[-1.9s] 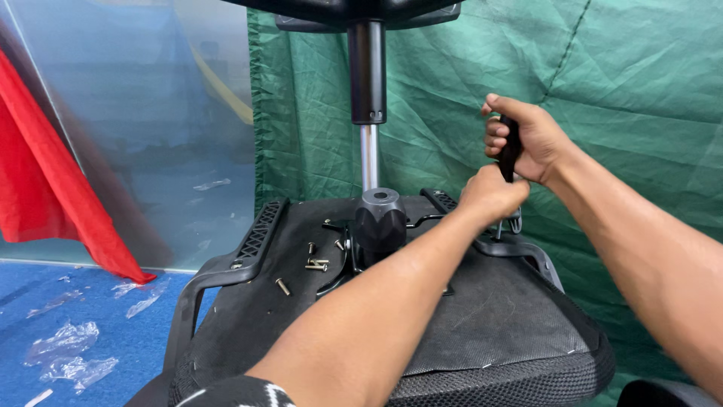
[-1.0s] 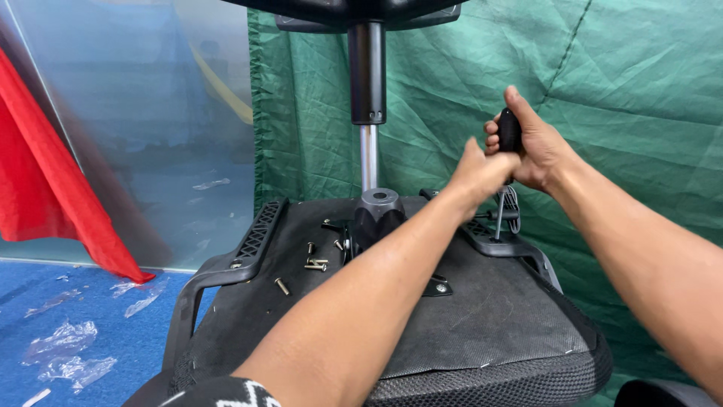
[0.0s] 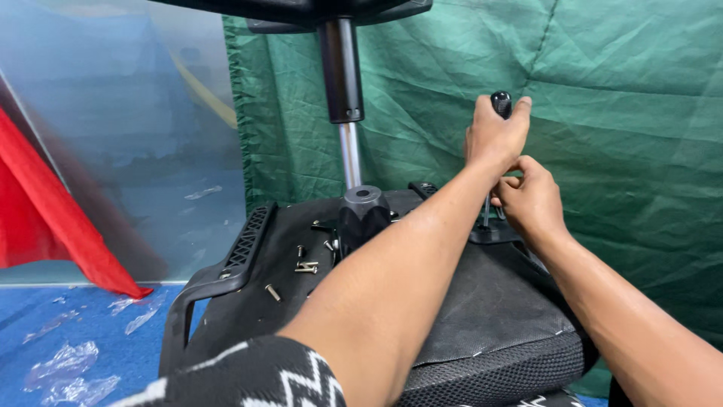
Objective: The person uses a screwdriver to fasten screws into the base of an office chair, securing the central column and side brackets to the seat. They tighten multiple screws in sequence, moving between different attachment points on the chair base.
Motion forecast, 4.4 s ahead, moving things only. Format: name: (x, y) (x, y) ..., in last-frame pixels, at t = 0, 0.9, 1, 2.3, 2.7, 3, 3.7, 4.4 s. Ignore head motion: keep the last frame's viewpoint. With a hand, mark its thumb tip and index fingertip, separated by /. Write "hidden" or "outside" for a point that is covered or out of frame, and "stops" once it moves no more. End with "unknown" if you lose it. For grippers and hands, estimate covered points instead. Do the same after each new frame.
black-handled screwdriver: (495, 158) (486, 160) (489, 159) (512, 161) (506, 161) stops
left hand: (526, 99)/(499, 110) (496, 107)/(494, 125) (501, 109)/(495, 126) (527, 118)/(523, 107) (530, 127)/(499, 115) (518, 109)/(517, 99) (526, 111)/(513, 108) (532, 130)/(512, 137)
right hand: (497, 177)/(496, 170) (487, 189)/(494, 182) (484, 191)/(493, 186) (500, 185)/(495, 185) (496, 193)/(503, 192) stops

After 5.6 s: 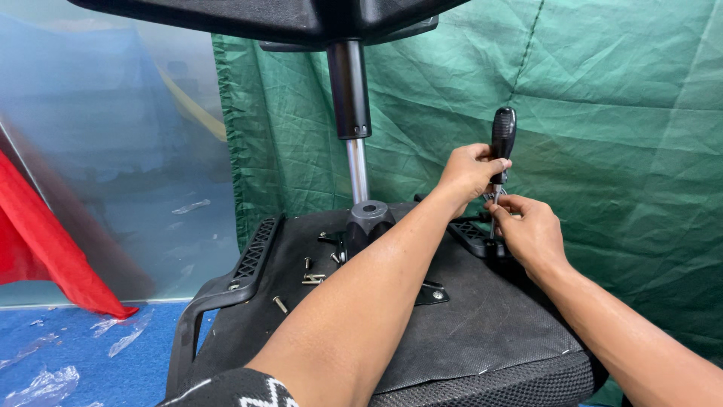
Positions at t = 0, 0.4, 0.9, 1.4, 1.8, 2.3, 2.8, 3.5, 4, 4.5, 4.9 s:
black-handled screwdriver: (499, 170) (492, 170) (498, 169) (486, 172) (491, 169) (484, 170) (496, 169) (492, 170) (497, 169) stops
left hand: (508, 163)/(505, 162) (507, 167)/(497, 168) (513, 178)/(496, 163) (506, 151)/(496, 150) (507, 162)/(491, 143) (503, 154)/(482, 132) (521, 153)/(493, 133) (512, 145)/(485, 117) (519, 122)/(516, 105) (525, 132)/(513, 138) (526, 145)/(505, 138)
right hand: (491, 207)/(493, 204) (487, 211)/(492, 206) (486, 206)/(490, 205) (485, 201)/(479, 210) (479, 205)/(485, 208) (487, 201)/(482, 205) (490, 196)/(492, 197) (487, 193)/(494, 188) (493, 192)/(485, 186) (489, 195)/(481, 197) (487, 199)/(485, 194)

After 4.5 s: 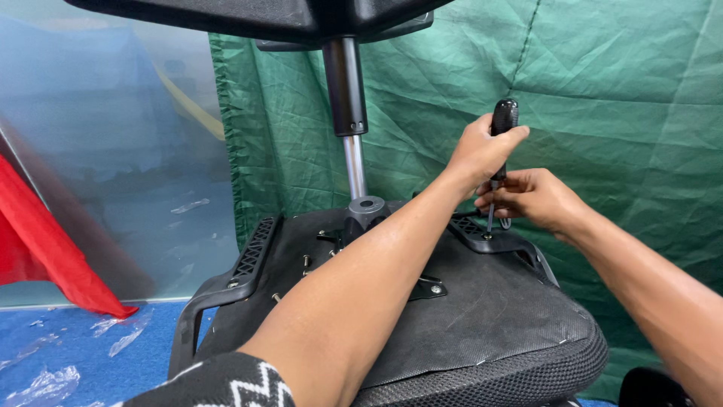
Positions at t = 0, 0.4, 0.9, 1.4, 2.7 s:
left hand: (526, 128)/(513, 135) (526, 141)/(506, 134) (511, 136)/(512, 133) (506, 141)/(478, 139) (525, 143)/(497, 152)

